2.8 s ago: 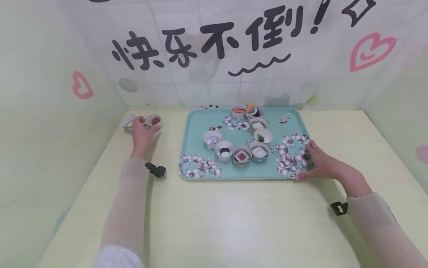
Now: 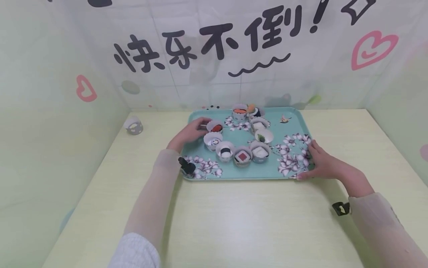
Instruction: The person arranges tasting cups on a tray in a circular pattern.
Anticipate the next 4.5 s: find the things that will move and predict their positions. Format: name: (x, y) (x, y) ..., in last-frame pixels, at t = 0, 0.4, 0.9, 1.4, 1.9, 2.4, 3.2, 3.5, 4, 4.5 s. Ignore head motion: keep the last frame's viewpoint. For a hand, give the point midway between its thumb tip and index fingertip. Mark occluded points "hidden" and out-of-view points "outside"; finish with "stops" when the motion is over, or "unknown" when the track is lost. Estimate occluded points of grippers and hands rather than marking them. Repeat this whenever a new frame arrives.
small tasting cup with pale sushi: (134, 127) (134, 127) (134, 127) (134, 127) (134, 127) (133, 125) (149, 113) (165, 110) (197, 103) (218, 108)
left hand: (204, 126) (198, 123) (178, 115) (146, 107) (125, 110) (125, 122) (143, 111) (160, 108) (192, 103) (213, 106)

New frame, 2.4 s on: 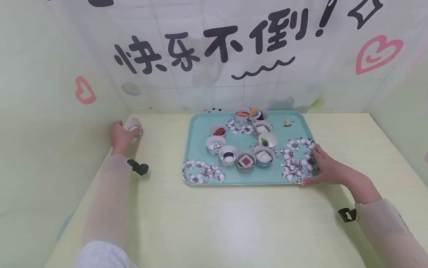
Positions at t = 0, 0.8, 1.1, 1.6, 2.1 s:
small tasting cup with pale sushi: (134, 128) (151, 116) (168, 113) (200, 106) (221, 111)
left hand: (125, 125) (144, 114) (161, 110) (194, 105) (216, 109)

